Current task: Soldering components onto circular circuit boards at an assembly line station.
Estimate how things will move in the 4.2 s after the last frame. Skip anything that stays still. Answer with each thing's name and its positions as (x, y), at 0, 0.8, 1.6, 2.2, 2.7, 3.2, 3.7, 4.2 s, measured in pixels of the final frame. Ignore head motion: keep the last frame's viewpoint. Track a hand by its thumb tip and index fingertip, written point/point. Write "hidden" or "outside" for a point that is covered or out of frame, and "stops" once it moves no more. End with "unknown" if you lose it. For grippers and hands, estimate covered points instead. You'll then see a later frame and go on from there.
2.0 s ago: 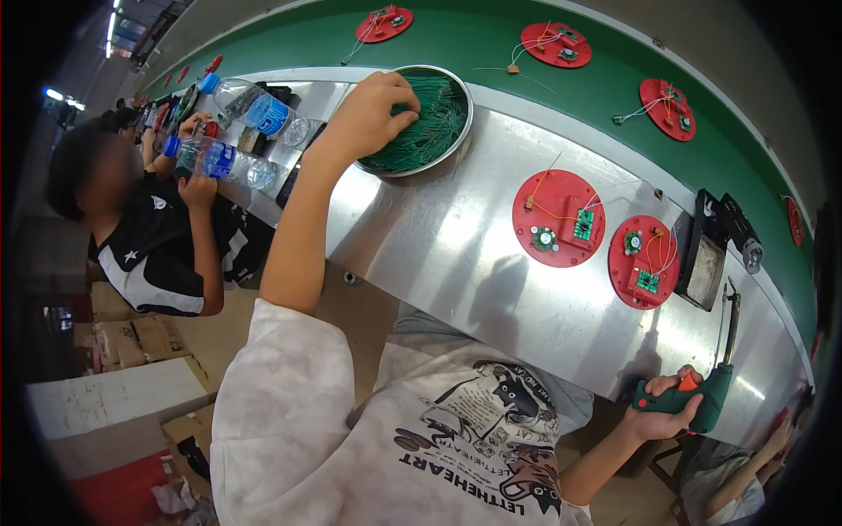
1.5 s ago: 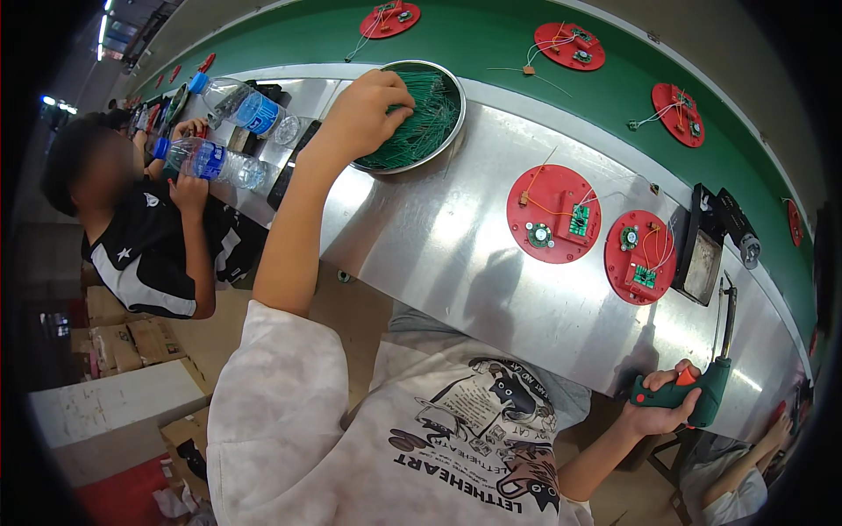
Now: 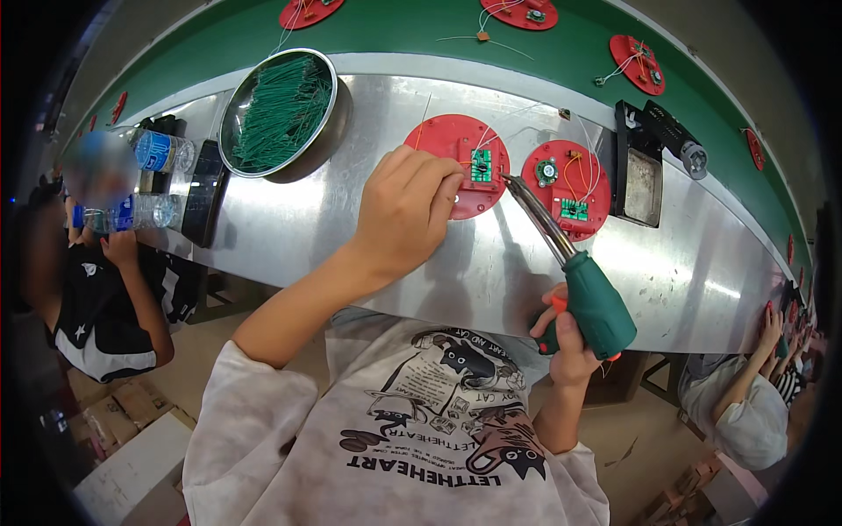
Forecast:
green soldering gun: (592, 297) (584, 269) (588, 277) (608, 282) (645, 306) (664, 322) (696, 357) (691, 353)
red disc with circuit board: (458, 164) (458, 164) (458, 164) (458, 164) (458, 164) (460, 165) (473, 163) (593, 28)
left hand: (455, 182)/(454, 173) (458, 175)/(458, 166) (457, 179)/(459, 172) (457, 179)/(460, 173) (454, 182)/(461, 175) (453, 180)/(458, 171) (459, 174)/(463, 147) (586, 35)/(596, 5)
right hand: (558, 314)/(566, 283) (554, 292)/(554, 257) (558, 296)/(561, 256) (577, 298)/(577, 264) (619, 318)/(609, 291) (645, 332)/(637, 303) (679, 364)/(673, 331) (680, 356)/(674, 329)

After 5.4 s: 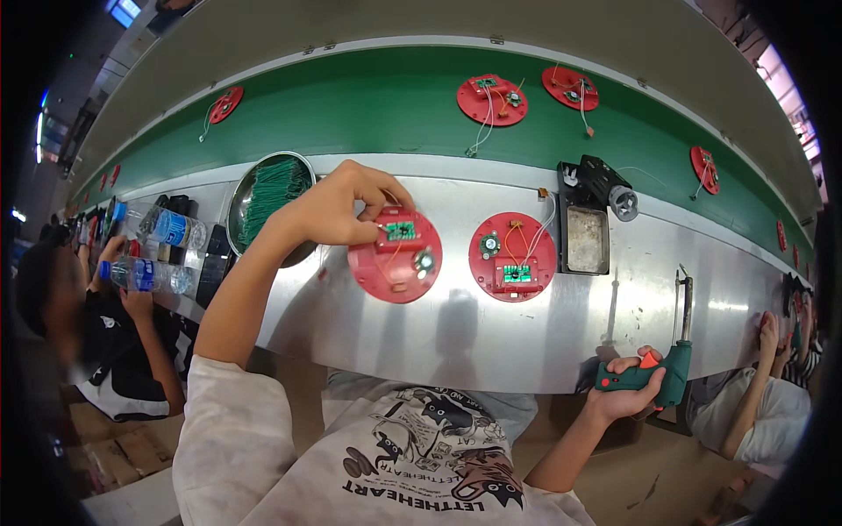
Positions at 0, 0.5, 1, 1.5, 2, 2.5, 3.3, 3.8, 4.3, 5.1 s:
green soldering gun: (674, 371) (674, 373) (676, 375) (678, 367) (681, 361) (682, 354) (679, 362) (680, 367) (519, 351) (489, 341)
red disc with circuit board: (395, 254) (363, 268) (363, 268) (354, 260) (346, 265) (353, 281) (347, 277) stops
red disc with circuit board: (492, 100) (525, 111) (505, 208) (480, 249) stops
thin green wire: hidden hidden hidden hidden hidden hidden hidden (278, 180) (362, 278) (369, 273)
left hand: (373, 232)/(365, 223) (539, 116)/(518, 100) (493, 190)/(483, 188) (373, 235)/(370, 227) (375, 241)/(371, 236) (355, 267)/(349, 271) (280, 191)/(281, 185) (276, 192)/(278, 182) (357, 290)/(354, 280) (362, 290)/(359, 281)
right hand: (662, 370)/(650, 352) (669, 371)/(652, 353) (668, 373)/(655, 352) (674, 367)/(659, 346) (677, 363)/(660, 342) (678, 356)/(663, 337) (675, 360)/(658, 341) (674, 370)/(661, 347) (491, 376)/(497, 337) (462, 368)/(466, 333)

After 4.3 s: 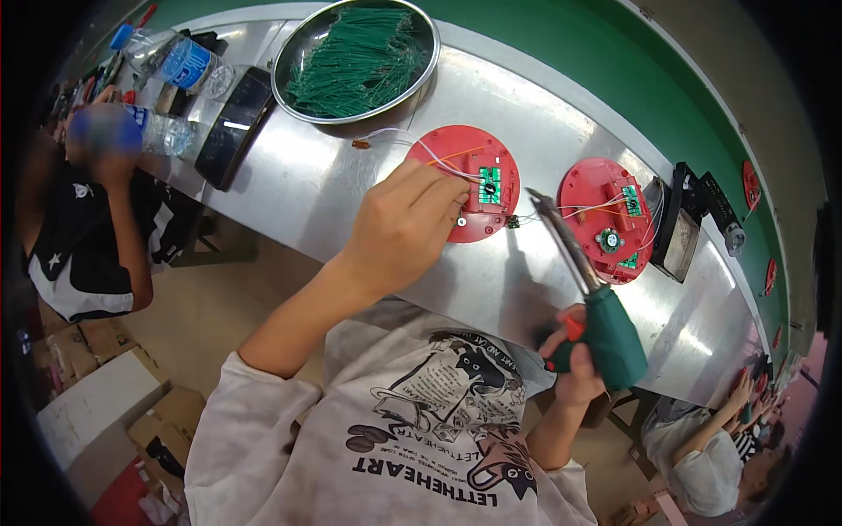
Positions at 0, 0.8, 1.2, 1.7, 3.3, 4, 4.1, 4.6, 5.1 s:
green soldering gun: (610, 331) (592, 312) (604, 310) (624, 320) (595, 309) (631, 321) (640, 323) (676, 345) (681, 375)
red disc with circuit board: (466, 181) (466, 181) (466, 181) (466, 181) (466, 181) (466, 181) (466, 181) (472, 176) (557, 71)
left hand: (457, 201)/(463, 187) (458, 201)/(463, 189) (454, 202)/(463, 186) (456, 202)/(463, 189) (454, 208)/(464, 186) (456, 201)/(466, 185) (455, 205)/(464, 188) (456, 204)/(464, 190) (530, 72)/(535, 41)
right hand: (582, 350)/(584, 305) (558, 334)/(559, 291) (573, 331)/(568, 300) (593, 337)/(586, 301) (563, 331)/(568, 284) (603, 337)/(591, 305) (615, 340)/(601, 307) (660, 355)/(647, 324) (668, 385)/(661, 358)

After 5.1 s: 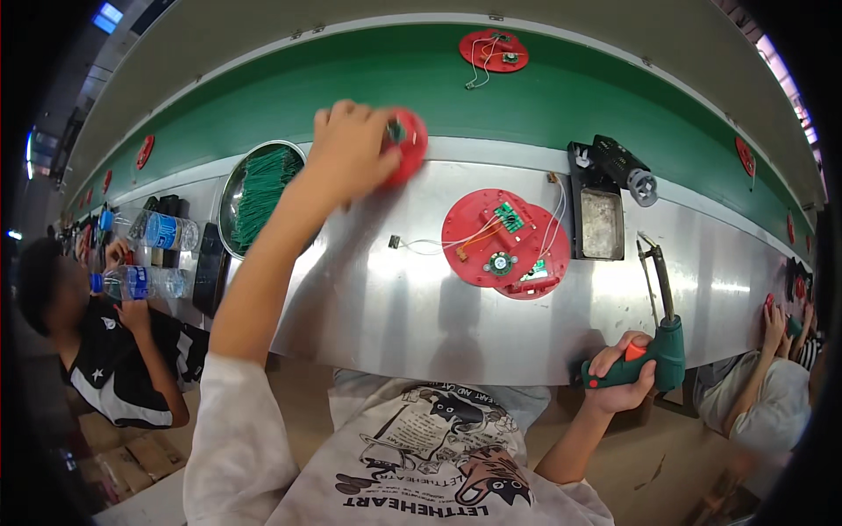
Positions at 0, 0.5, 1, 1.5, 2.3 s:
green soldering gun: (666, 350) (662, 346) (663, 342) (663, 342) (670, 331)
red disc with circuit board: (392, 147) (439, 59) stops
red disc with circuit board: (493, 50) (520, 59) (522, 61) (459, 151) (383, 261)
left hand: (392, 150)/(388, 120) (531, 65)/(518, 36) (509, 58)/(504, 51) (436, 140)/(436, 137) (355, 268)/(362, 253)
right hand: (654, 366)/(635, 342) (653, 358)/(634, 336) (653, 354)/(633, 333) (652, 353)/(632, 331) (664, 342)/(644, 322)

